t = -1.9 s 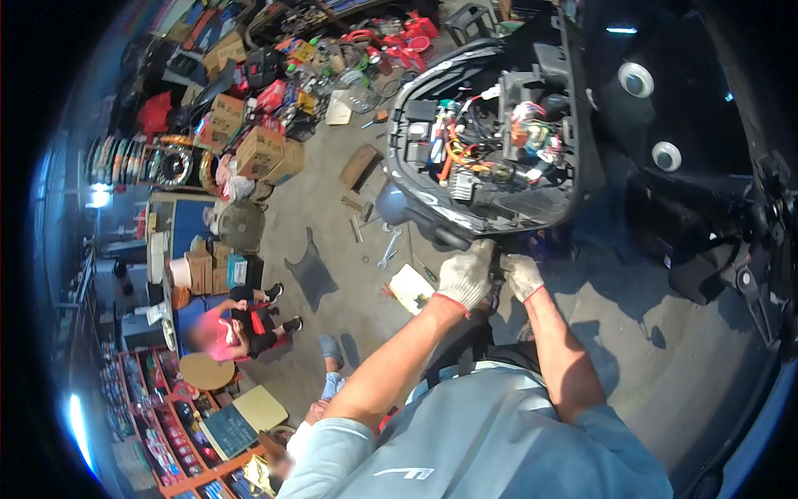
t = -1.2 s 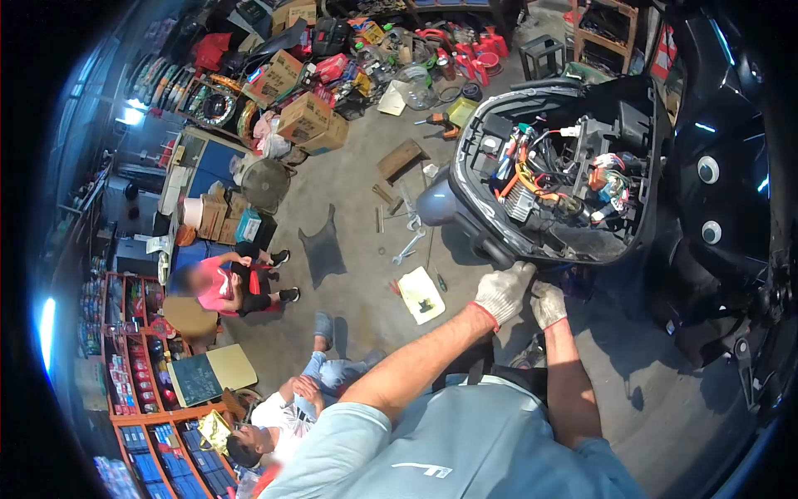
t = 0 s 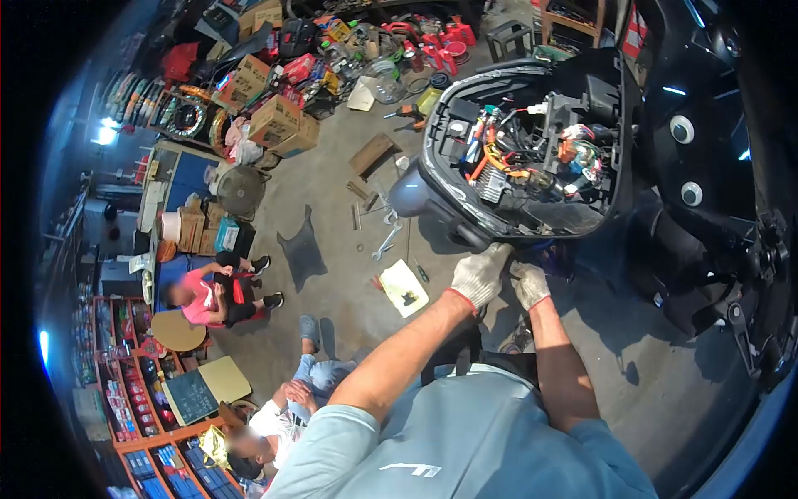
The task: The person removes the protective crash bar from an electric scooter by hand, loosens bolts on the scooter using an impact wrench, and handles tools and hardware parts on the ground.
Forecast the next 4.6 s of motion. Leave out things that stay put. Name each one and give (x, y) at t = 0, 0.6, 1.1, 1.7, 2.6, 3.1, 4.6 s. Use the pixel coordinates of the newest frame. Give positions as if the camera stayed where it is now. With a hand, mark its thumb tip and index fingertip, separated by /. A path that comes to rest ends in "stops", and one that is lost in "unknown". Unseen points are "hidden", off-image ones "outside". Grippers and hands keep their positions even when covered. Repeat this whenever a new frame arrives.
left hand: (496, 272)/(505, 247) (404, 345)/(404, 331) (374, 346)/(376, 340) (353, 320)/(356, 318) (268, 204)/(271, 205) (269, 143)/(273, 142) (381, 107)/(386, 104)
right hand: (510, 264)/(508, 262) (511, 264)/(508, 262) (517, 262)/(515, 257) (492, 314)/(500, 310) (384, 227)/(382, 229) (307, 229)/(305, 232) (304, 138)/(306, 139)

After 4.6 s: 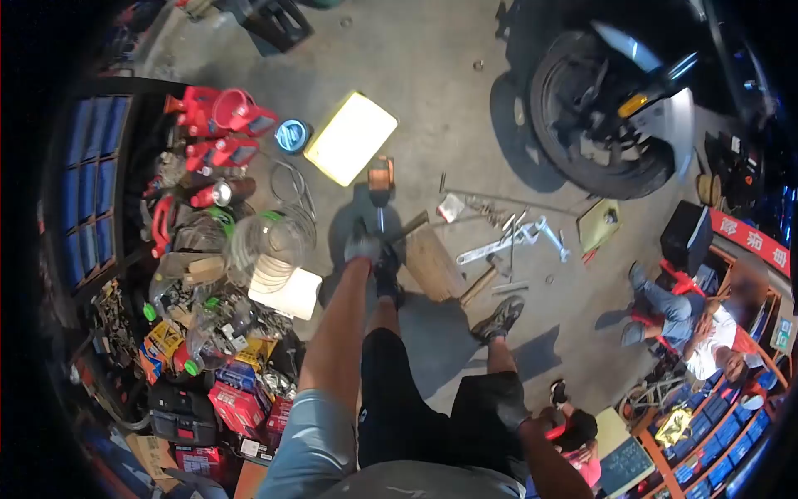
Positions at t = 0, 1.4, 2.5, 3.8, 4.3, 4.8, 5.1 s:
orange and black cordless impact wrench: (380, 181) (465, 351) (480, 332) (484, 329) (468, 319) (433, 277) (452, 282)
thick chrome socket: (380, 222) (460, 330) (488, 242) hidden (483, 240) stops
left hand: (381, 233)/(366, 224) (481, 331)/(462, 334) (494, 243)/(488, 236) (512, 242)/(509, 245) (517, 269)/(518, 277) (533, 275)/(530, 274) (545, 289)/(535, 288)
right hand: (486, 394)/(481, 389) (511, 356)/(506, 350) (532, 319)/(529, 316) (532, 316)/(531, 313) (526, 317)/(522, 315) (488, 309)/(489, 294) (508, 305)/(505, 297)

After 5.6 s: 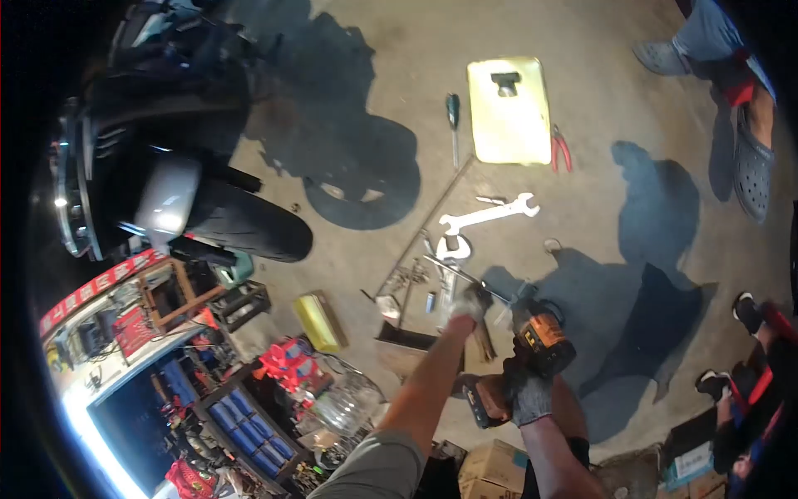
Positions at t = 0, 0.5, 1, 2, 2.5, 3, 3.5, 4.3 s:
orange and black cordless impact wrench: (536, 348) (548, 358) (508, 362) (432, 379) (434, 378) (458, 365) (456, 374) hidden
stepped chrome deep socket: (493, 200) (475, 242) (452, 291) (394, 348) (399, 345) (429, 320) (423, 328) hidden
small chrome ring spanner: (431, 252) (431, 252) (431, 252) (431, 252) (431, 252) (431, 252) (396, 322) hidden
left hand: (486, 293)/(483, 293) (492, 205)/(490, 197) (441, 287)/(448, 288) (380, 340)/(388, 344) (384, 336)/(396, 335) (436, 275)/(428, 271) (401, 337)/(407, 339) unknown
right hand: (515, 365)/(515, 358) (516, 378)/(519, 371) (481, 380)/(486, 372) (418, 396)/(425, 387) (417, 397)/(424, 387) (438, 381)/(444, 378) (437, 389)/(444, 381) unknown

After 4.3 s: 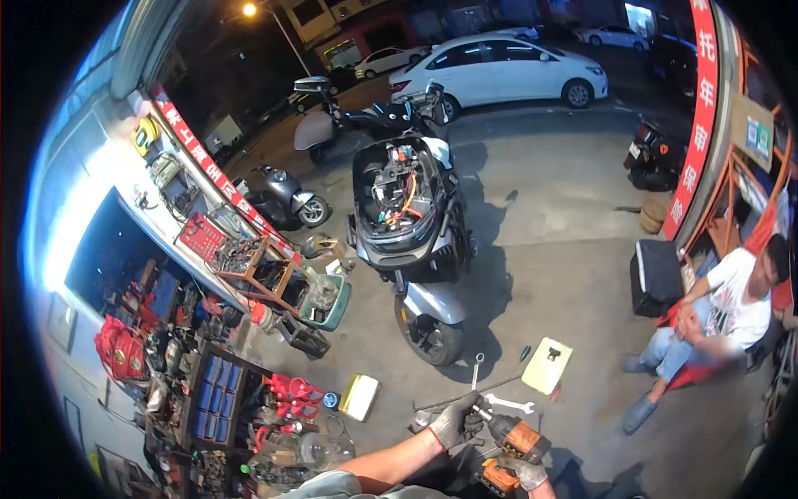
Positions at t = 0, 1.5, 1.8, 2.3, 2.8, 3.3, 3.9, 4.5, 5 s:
orange and black cordless impact wrench: (515, 443) (532, 167) (521, 162) (490, 172) (490, 182) (488, 180) (487, 184) (492, 192) (491, 194)
stepped chrome deep socket: (483, 414) (504, 172) (488, 170) (465, 185) (467, 198) (465, 197) (464, 199) (467, 209) (466, 209)
small chrome ring spanner: (476, 374) (485, 162) (476, 180) (448, 185) stops
left hand: (475, 393)/(479, 403) (493, 161)/(501, 161) (481, 180)/(485, 183) (451, 187)/(445, 187) stops
right hand: (498, 460)/(505, 441) (533, 172)/(530, 174) (525, 168)/(521, 169) (493, 177)/(489, 181) (496, 184)/(491, 189) (494, 182)/(493, 185) (494, 185)/(494, 189) (498, 195)/(495, 199) (498, 196)/(496, 200)

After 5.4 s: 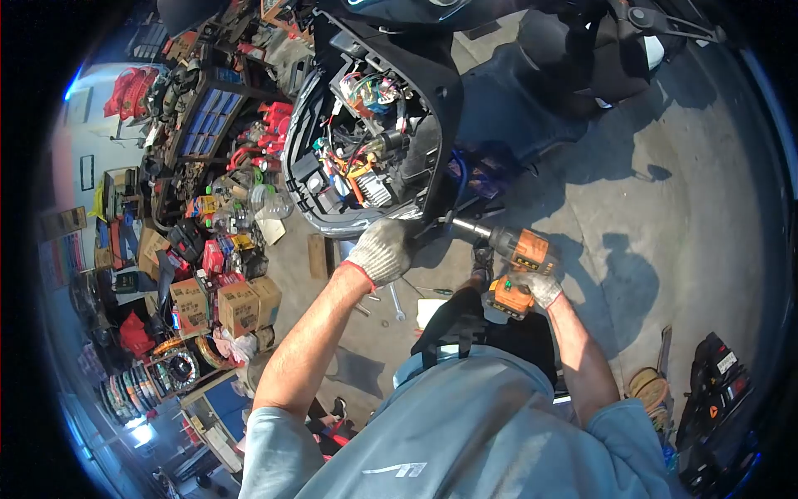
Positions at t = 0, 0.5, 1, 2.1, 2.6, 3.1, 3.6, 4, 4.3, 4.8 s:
orange and black cordless impact wrench: (525, 256) (528, 258) (528, 256) (531, 254) (577, 295) (550, 314) (412, 395) (381, 385) (306, 351) (325, 344)
stepped chrome deep socket: (469, 226) (470, 227) (470, 228) (470, 227) (532, 250) (489, 281) hidden hidden hidden hidden
small chrome ring spanner: (426, 228) (434, 225) (433, 224) (436, 227) (411, 248) (395, 313) (414, 350) (399, 340) (340, 321) hidden
left hand: (416, 242)/(423, 232) (418, 242)/(409, 243) (416, 245)/(407, 244) (419, 247)/(409, 247) (393, 266)/(388, 259) (407, 339)/(412, 334) (430, 392)/(396, 351) (407, 381)/(385, 351) (356, 352)/(339, 331) (357, 348)/(341, 346)
right hand: (510, 279)/(511, 270) (506, 279)/(507, 265) (507, 279)/(507, 268) (512, 269)/(514, 250) (555, 309)/(562, 289) (551, 315)/(551, 292) (458, 350)/(444, 342) (426, 358)/(411, 342) (397, 314)/(397, 298) (351, 306)/(348, 299)

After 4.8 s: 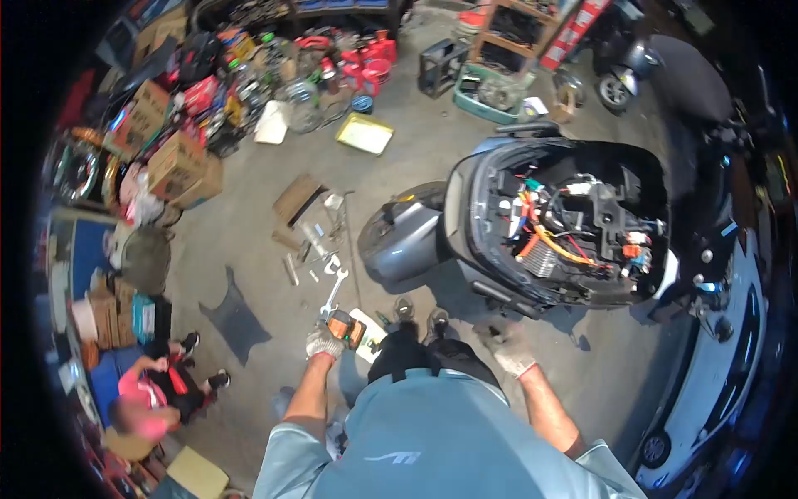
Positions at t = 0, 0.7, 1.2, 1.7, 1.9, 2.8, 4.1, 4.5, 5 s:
orange and black cordless impact wrench: (344, 328) (338, 400) (274, 321) (263, 275) (266, 278) (266, 286) hidden hidden hidden
small chrome ring spanner: hidden hidden hidden hidden hidden (290, 315) (287, 120) (302, 95) (337, 69)
left hand: (348, 342)/(325, 327) (352, 403)/(335, 409) (302, 338)/(287, 340) (281, 293)/(269, 302) (280, 296)/(270, 303) (300, 322)/(297, 325) (283, 130)/(282, 131) (295, 102)/(294, 104) (329, 72)/(330, 75)
right hand: (483, 335)/(478, 327) (493, 237)/(492, 222) (506, 216)/(514, 213) (509, 204)/(524, 211) (495, 201)/(509, 214) (495, 192)/(520, 199) (504, 190)/(504, 197) (506, 184)/(503, 193) (499, 206)/(506, 216)

